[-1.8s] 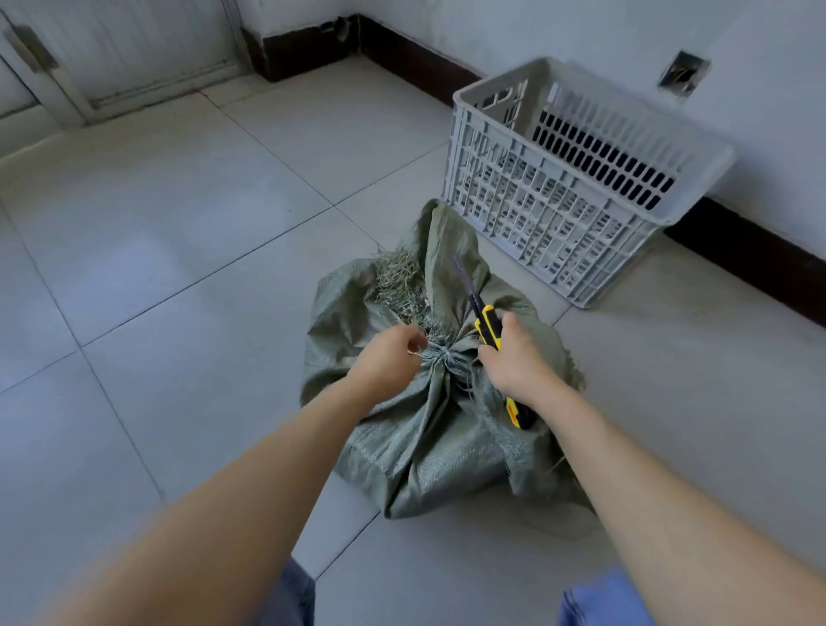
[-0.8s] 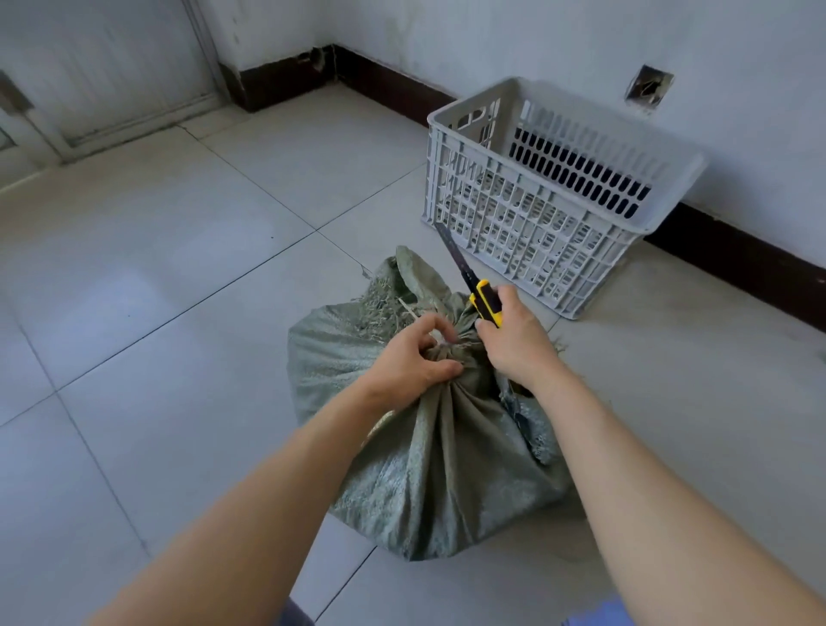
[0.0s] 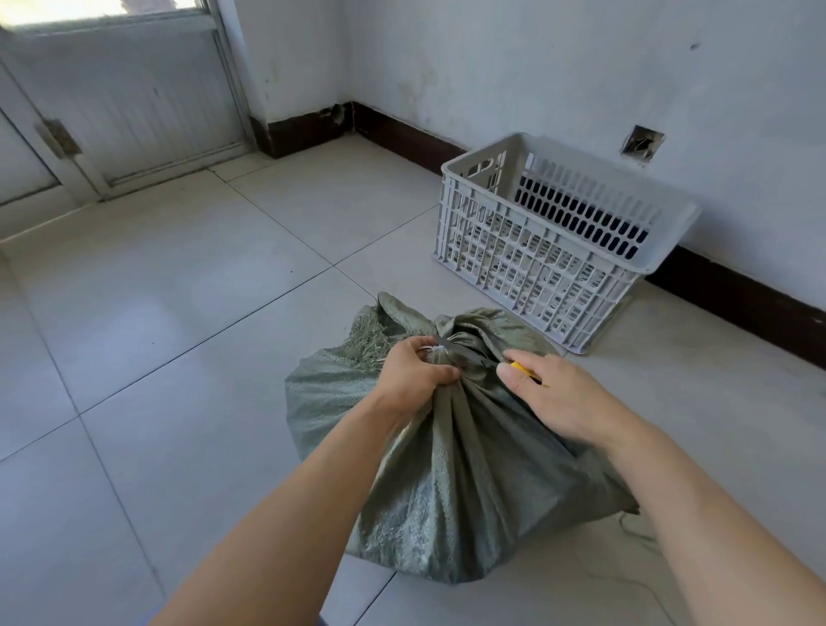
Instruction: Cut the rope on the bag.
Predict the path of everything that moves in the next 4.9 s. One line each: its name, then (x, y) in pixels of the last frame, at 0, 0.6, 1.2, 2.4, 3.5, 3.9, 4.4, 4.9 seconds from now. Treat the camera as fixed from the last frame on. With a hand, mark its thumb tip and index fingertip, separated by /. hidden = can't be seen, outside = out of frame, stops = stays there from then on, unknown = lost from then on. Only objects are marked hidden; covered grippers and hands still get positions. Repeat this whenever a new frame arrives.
yellow and black utility knife: (529, 376) (546, 377) (551, 394) (562, 399) (555, 399) (544, 396) (519, 402) (518, 386)
green woven sack: (445, 439) (440, 438) (445, 445) (446, 449) (440, 445) (435, 443) (426, 445) (423, 448)
thin white rope: (435, 348) (428, 349) (435, 361) (441, 368) (442, 365) (440, 362) (430, 352) (428, 348)
left hand: (475, 375)/(446, 347) (458, 372)/(436, 342) (463, 382)/(444, 354) (458, 386)/(453, 342) (443, 387)/(440, 373) (439, 386)/(436, 379) (438, 382)/(426, 379) (441, 374)/(422, 372)
right hand: (496, 362)/(500, 346) (498, 368)/(513, 339) (498, 387)/(511, 363) (508, 382)/(531, 405) (501, 385)/(523, 401) (492, 377)/(510, 370) (473, 380)/(502, 400) (474, 367)/(490, 354)

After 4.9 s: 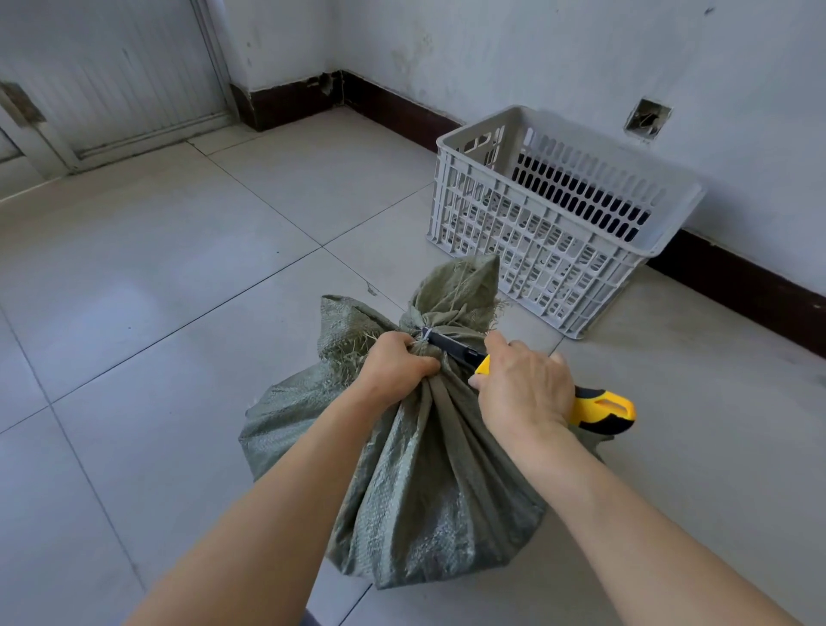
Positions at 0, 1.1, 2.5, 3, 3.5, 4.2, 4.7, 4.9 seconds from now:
yellow and black utility knife: (519, 376) (522, 382) (541, 402) (529, 410) (543, 405) (525, 410) (528, 407) (548, 399)
thin white rope: (423, 336) (428, 327) (440, 341) stops
left hand: (437, 363)/(417, 361) (443, 359)/(426, 319) (443, 362)/(431, 370) (434, 364)/(427, 364) (436, 363)/(432, 357) (430, 366)/(432, 357) (428, 367)/(432, 359) (429, 370)/(432, 365)
right hand: (472, 355)/(489, 341) (471, 362)/(502, 366) (498, 378)/(502, 368) (492, 400)/(513, 402) (503, 383)/(505, 371) (486, 378)/(515, 411) (486, 381)/(508, 403) (485, 384)/(503, 380)

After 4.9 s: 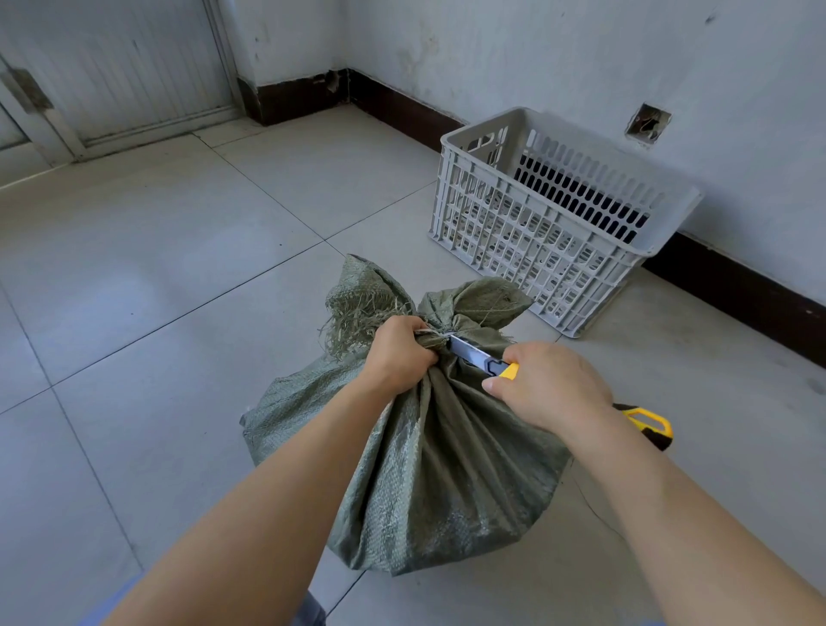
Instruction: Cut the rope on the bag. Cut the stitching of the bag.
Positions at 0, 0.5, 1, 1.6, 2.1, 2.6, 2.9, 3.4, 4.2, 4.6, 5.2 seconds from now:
yellow and black utility knife: (545, 386) (516, 380) (510, 382) (521, 375) (540, 381) (593, 355) (596, 383) (606, 369) (626, 356) (544, 348) (501, 360)
green woven sack: (416, 428) (412, 429) (413, 436) (413, 440) (421, 446) (446, 451) (446, 451) (462, 452) (477, 463) (459, 457) (436, 457)
thin white rope: (436, 333) (425, 328) (422, 334) (424, 322) (433, 351) (397, 281) (468, 288) (530, 390) hidden hidden hidden
left hand: (430, 357)/(432, 352) (420, 358)/(421, 355) (431, 364)/(418, 359) (449, 337)/(431, 340) (446, 365)/(443, 368) (387, 269)/(403, 276) (477, 288)/(488, 288) (451, 349)/(450, 354) (466, 336)/(469, 333) (503, 336)/(509, 340) (392, 336)/(405, 326)
right hand: (484, 370)/(501, 367) (465, 358)/(488, 368) (463, 356)/(483, 363) (470, 347)/(489, 347) (491, 350)/(509, 367) (556, 334)/(576, 350) (568, 349)/(580, 362) (580, 349)/(594, 355) (593, 353)/(596, 330) (492, 288)/(490, 314) (474, 295)/(477, 315)

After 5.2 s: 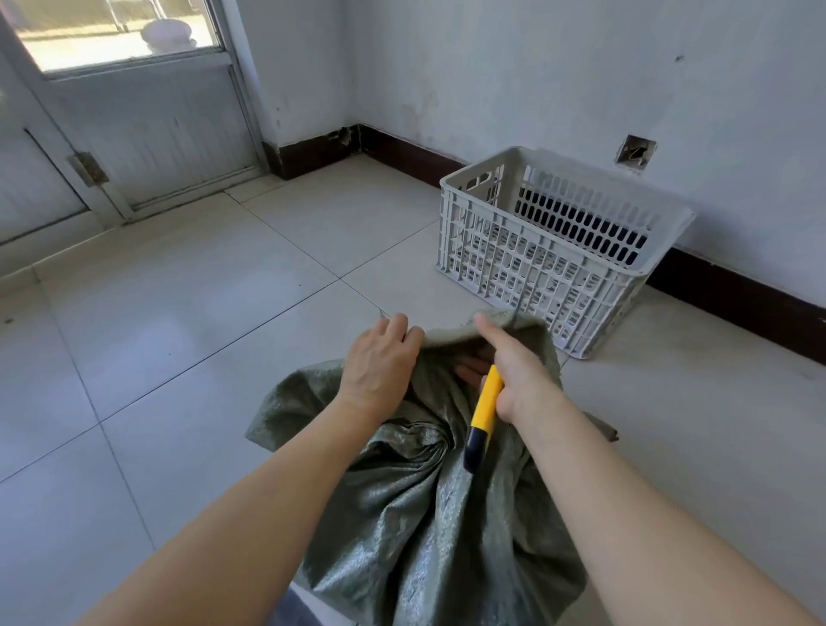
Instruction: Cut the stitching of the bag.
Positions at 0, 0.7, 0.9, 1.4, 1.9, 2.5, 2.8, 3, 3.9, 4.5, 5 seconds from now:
yellow and black utility knife: (493, 381) (499, 376) (516, 379) (507, 381) (544, 373) (486, 380) (513, 391) (510, 410) (491, 364) (548, 351) (523, 364)
left hand: (391, 362)/(402, 352) (411, 349)/(414, 345) (419, 350)/(418, 342) (420, 345)/(419, 343) (401, 350)/(404, 341) (408, 321)/(380, 332) (360, 367)/(368, 341) (311, 373)/(312, 353) (415, 353)/(423, 360) (362, 397)/(373, 397) (385, 383)/(383, 383)
right hand: (463, 322)/(470, 340) (473, 358)/(484, 354) (483, 339)/(489, 353) (477, 367)/(486, 366) (493, 338)/(526, 351) (438, 384)/(439, 361) (460, 381)/(463, 372) (460, 403)/(475, 386) (455, 370)/(457, 358) (499, 343)/(511, 338) (478, 374)/(477, 357)

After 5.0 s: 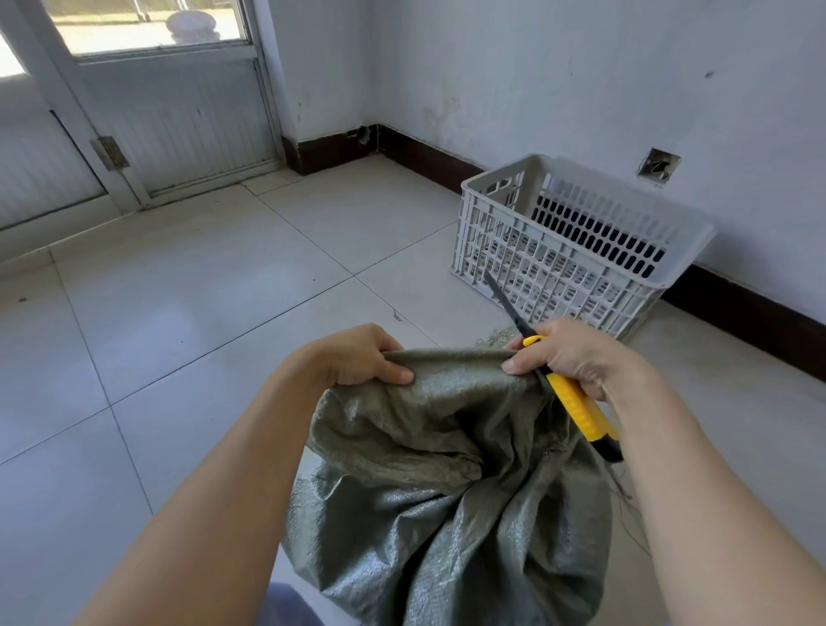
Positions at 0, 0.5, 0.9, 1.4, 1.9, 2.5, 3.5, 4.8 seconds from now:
yellow and black utility knife: (552, 369) (524, 354) (520, 368) (523, 363) (524, 366) (531, 379) (517, 368) (527, 388)
green woven sack: (452, 480) (463, 466) (461, 465) (461, 464) (463, 467) (459, 455) (464, 436) (463, 442)
left hand: (411, 381)/(410, 380) (465, 320)/(451, 355) (439, 350)/(440, 334) (467, 341)/(468, 336) (469, 348)/(475, 345) (444, 325)/(451, 323) (443, 312)/(447, 312) (446, 311)/(440, 317)
right hand: (505, 377)/(505, 360) (480, 346)/(501, 345) (478, 359)/(475, 352) (472, 336)/(483, 339) (473, 345)/(484, 344) (472, 352)/(520, 377) (467, 341)/(515, 370) (468, 353)/(508, 393)

